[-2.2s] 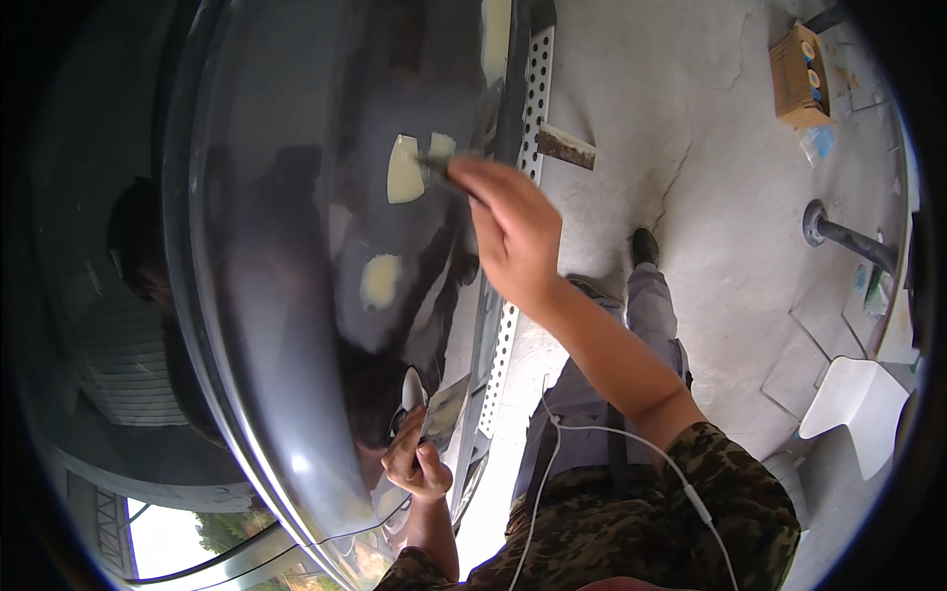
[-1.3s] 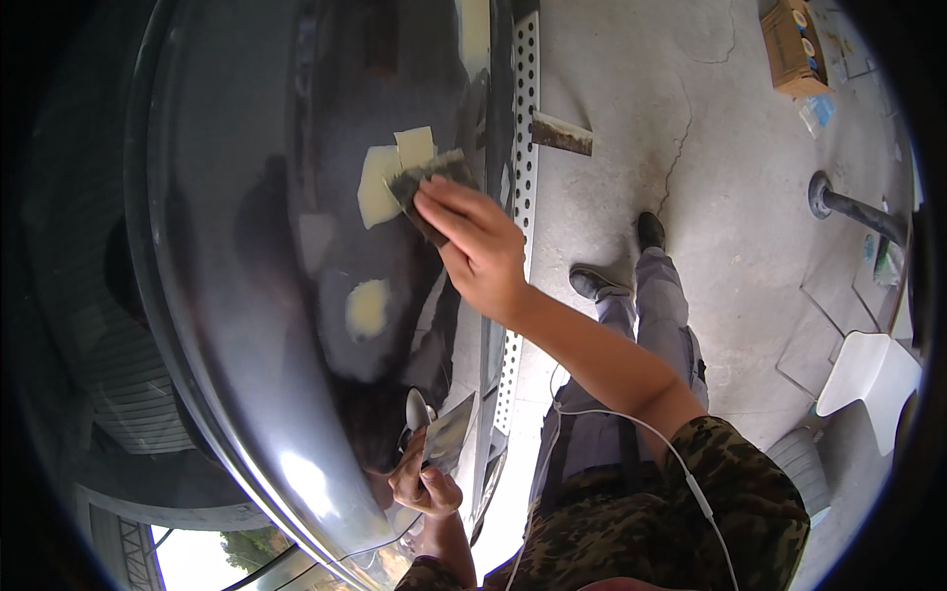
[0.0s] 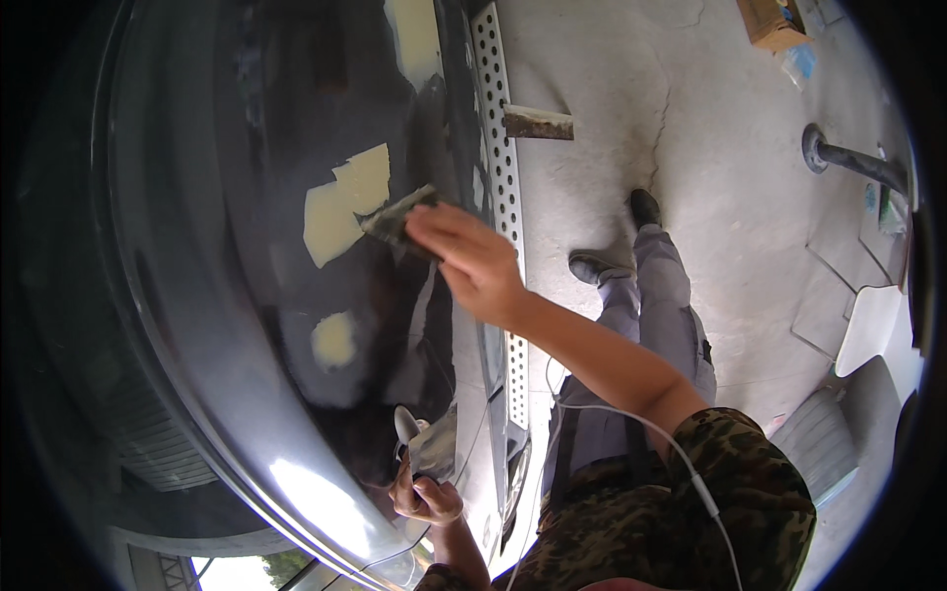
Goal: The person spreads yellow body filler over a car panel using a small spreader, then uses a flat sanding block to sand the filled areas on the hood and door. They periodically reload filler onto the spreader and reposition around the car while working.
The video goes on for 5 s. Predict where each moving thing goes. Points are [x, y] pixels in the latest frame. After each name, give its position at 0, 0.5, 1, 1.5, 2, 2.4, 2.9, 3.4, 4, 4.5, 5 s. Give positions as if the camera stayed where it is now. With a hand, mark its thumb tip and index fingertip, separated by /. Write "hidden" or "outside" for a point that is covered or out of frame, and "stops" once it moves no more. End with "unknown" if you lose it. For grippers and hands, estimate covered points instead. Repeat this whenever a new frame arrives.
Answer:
small metal filler spreader: [401, 220] [386, 195] [392, 166] [374, 249] [577, 232] [570, 268] [645, 257] [696, 238] [911, 239] [907, 230] hidden
black-handled scraper loaded with filler: [434, 448] [431, 447] [431, 444] [431, 444] [514, 329] [532, 299] [555, 267] [725, 208] hidden hidden hidden
left hand: [426, 474]/[406, 458] [420, 478]/[409, 456] [421, 467]/[405, 463] [427, 463]/[402, 460] [479, 333]/[504, 319] [493, 303]/[512, 292] [528, 281]/[537, 279] [652, 232]/[641, 217] [807, 199]/[792, 195] [722, 205]/[711, 202] [577, 162]/[571, 168]
right hand: [445, 247]/[411, 226] [413, 227]/[384, 213] [441, 194]/[407, 168] [402, 277]/[372, 266] [613, 257]/[580, 226] [607, 277]/[580, 258] [664, 240]/[653, 233] [715, 227]/[702, 215] unknown

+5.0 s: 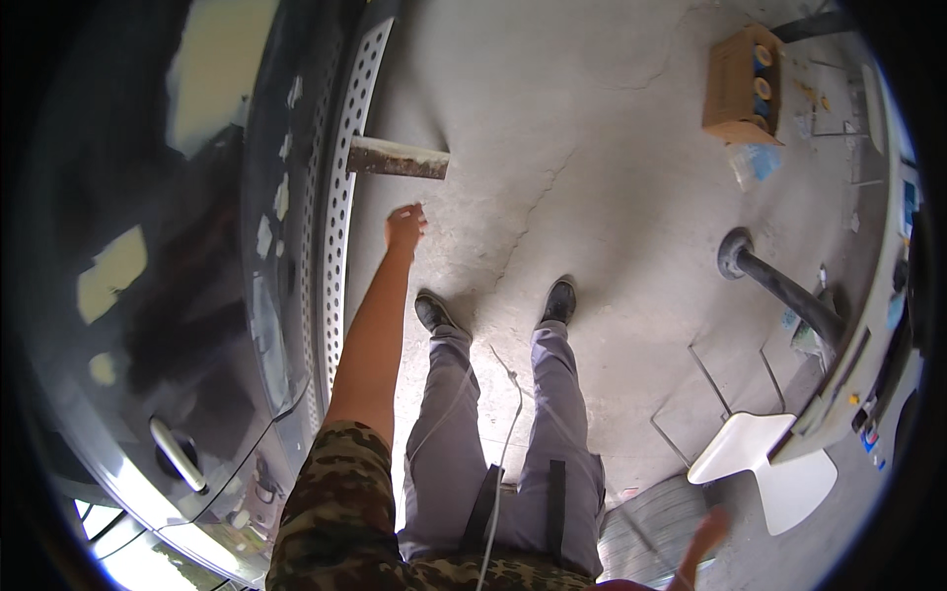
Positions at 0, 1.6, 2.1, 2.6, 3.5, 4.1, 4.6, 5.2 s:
long wide metal smoothing blade: [398, 158] [540, 224] [299, 262] [184, 232] [178, 245] [202, 281] [169, 238] [186, 258]
left hand: [419, 205]/[416, 209] [511, 326]/[512, 273] [195, 392]/[192, 348] [100, 379]/[98, 338] [114, 358]/[115, 313] [139, 401]/[143, 358] [104, 355]/[110, 311] [114, 382]/[122, 336]
right hand: [712, 512]/[712, 517] [512, 270]/[508, 273] [289, 356]/[282, 338] [182, 272]/[144, 263] [182, 271]/[141, 262] [206, 306]/[165, 300] [178, 263]/[136, 253] [195, 282]/[153, 271]

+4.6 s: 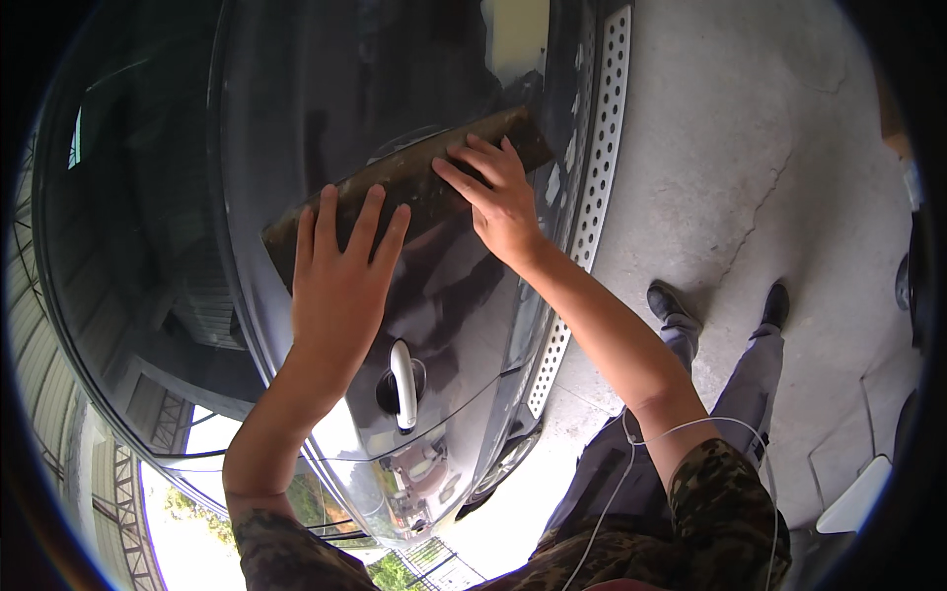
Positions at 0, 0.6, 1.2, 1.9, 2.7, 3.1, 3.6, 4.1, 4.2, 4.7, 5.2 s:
long wide metal smoothing blade: [410, 189] [429, 211] [417, 216] [415, 187] [420, 229] [438, 222] [409, 178] [424, 221] [435, 227] [747, 250] [871, 287]
left hand: [370, 258]/[402, 209] [379, 287]/[417, 235] [383, 291]/[405, 244] [373, 261]/[400, 209] [392, 300]/[410, 255] [388, 300]/[424, 248] [366, 245]/[395, 195] [380, 294]/[413, 243] [389, 304]/[423, 254] [672, 294]/[661, 281] [882, 329]/[874, 268]
right hand: [478, 187]/[438, 163] [497, 209]/[459, 185] [475, 212]/[443, 190] [483, 187]/[444, 163] [480, 220]/[447, 202] [504, 220]/[462, 198] [475, 171]/[436, 148] [485, 217]/[446, 195] [491, 227]/[452, 211] [772, 314]/[776, 290] unknown

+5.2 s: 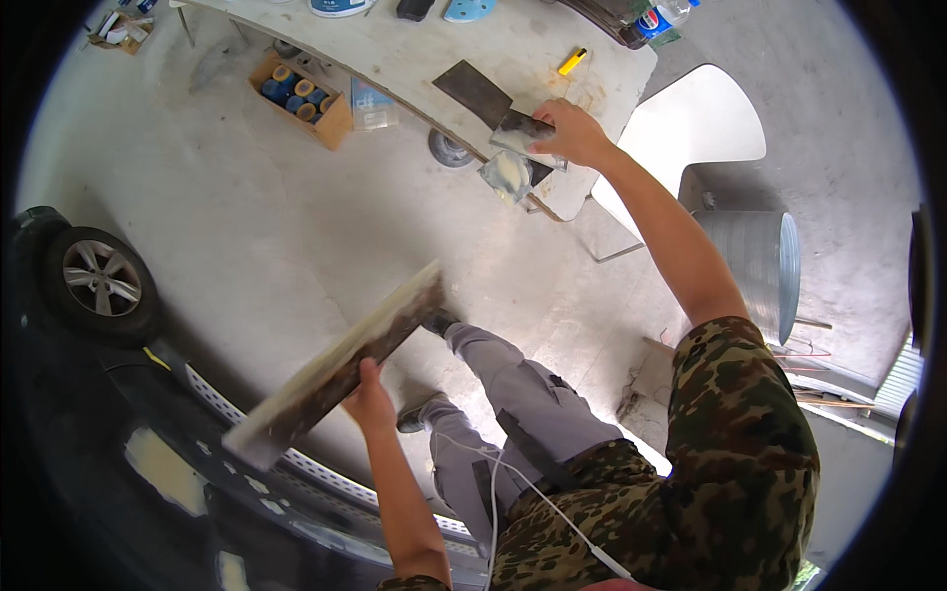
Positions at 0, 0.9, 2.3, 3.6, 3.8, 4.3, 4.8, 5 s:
small metal filler spreader: [527, 139] [563, 135] [328, 425] [424, 350] [418, 359] [470, 320] [582, 252] [584, 244]
black-handled scraper loaded with filler: [512, 174] [512, 174] [512, 174] [512, 174] [512, 174] [512, 174] [523, 123] [520, 133]
long wide metal smoothing blade: [339, 363] [400, 291] [338, 493] [317, 430] stops
left hand: [366, 361]/[333, 347] [434, 293]/[418, 277] [362, 448]/[353, 439] [353, 418]/[352, 417] [373, 420]/[382, 425] [429, 269]/[421, 268] [516, 163]/[488, 127] [504, 158]/[480, 133]
right hand: [534, 148]/[539, 118] [565, 131]/[565, 126] [323, 429]/[318, 424] [428, 349]/[422, 342] [421, 358]/[416, 351] [486, 316]/[474, 299] [596, 250]/[587, 240] [600, 243]/[590, 233]

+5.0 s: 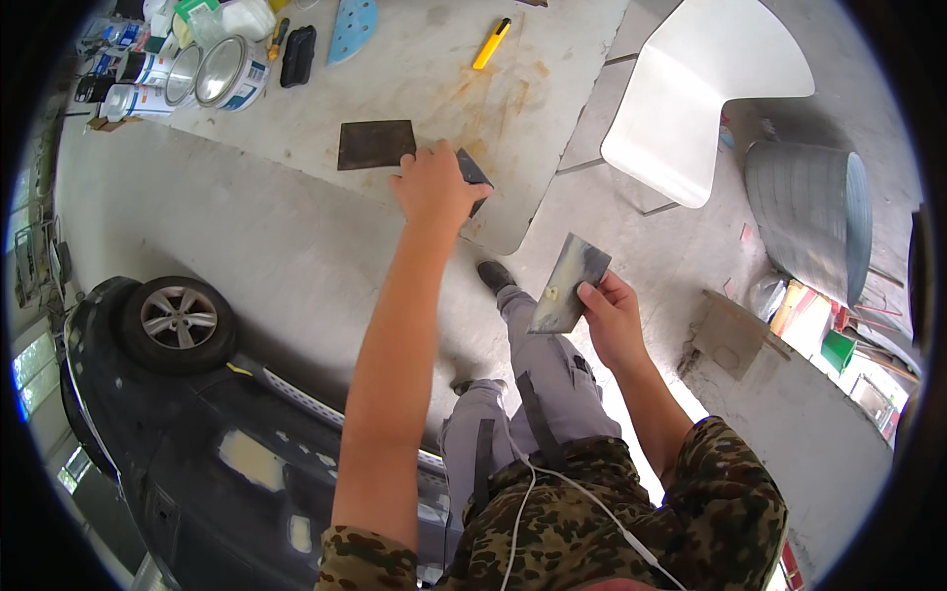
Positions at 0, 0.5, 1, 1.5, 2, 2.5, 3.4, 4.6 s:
small metal filler spreader: [570, 284] [513, 311] [352, 568] outside [394, 494] [370, 538] [383, 557] [337, 553]
black-handled scraper loaded with filler: [471, 180] [362, 400] [408, 577] [433, 590] [425, 575] [417, 584] [409, 589] [411, 577]
left hand: [478, 188]/[446, 166] [382, 410]/[363, 385] [426, 571]/[418, 562] [449, 584]/[440, 579] [443, 577]/[431, 565] [431, 586]/[419, 575] outside/[409, 582] [425, 589]/[416, 577]
right hand: [583, 288]/[574, 273] [522, 313]/[510, 294] [360, 571]/[352, 564] outside [382, 494]/[389, 489] [365, 539]/[367, 535] [379, 558]/[376, 555] [351, 550]/[337, 559]

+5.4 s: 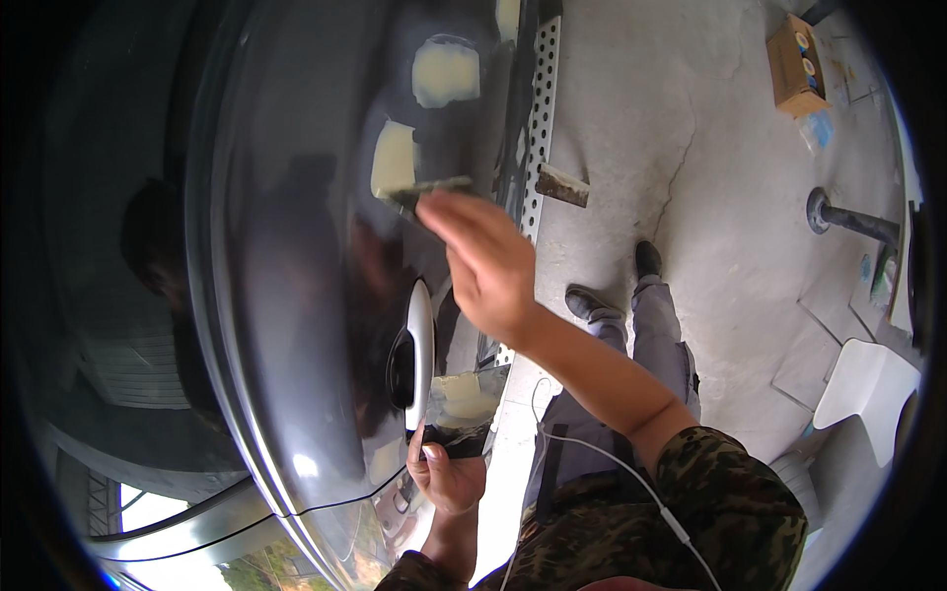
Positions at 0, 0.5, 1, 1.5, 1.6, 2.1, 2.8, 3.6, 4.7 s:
small metal filler spreader: [420, 197] [427, 197] [490, 171] [571, 354] [621, 346] [818, 342] [897, 283] hidden hidden
black-handled scraper loaded with filler: [462, 409] [453, 411] [468, 376] [539, 315] [567, 316] [713, 266] [883, 266] hidden hidden
long wide metal smoothing blade: [562, 186] [562, 186] [562, 186] [562, 186] [562, 186] [562, 186] [562, 186] [562, 186] [666, 244]
left hand: [426, 452]/[430, 408] [420, 454]/[424, 408] [415, 409]/[434, 360] [450, 374]/[480, 331] [475, 374]/[509, 333] [745, 323]/[733, 319] [828, 307]/[816, 295] [559, 221]/[545, 229] [732, 253]/[723, 244]
right hand: [452, 222]/[426, 196] [437, 237]/[411, 206] [508, 176]/[495, 144] [600, 378]/[568, 342] [660, 363]/[642, 338] [843, 328]/[834, 305] [904, 274]/[901, 263] [809, 428]/[810, 430] [761, 268]/[764, 253]

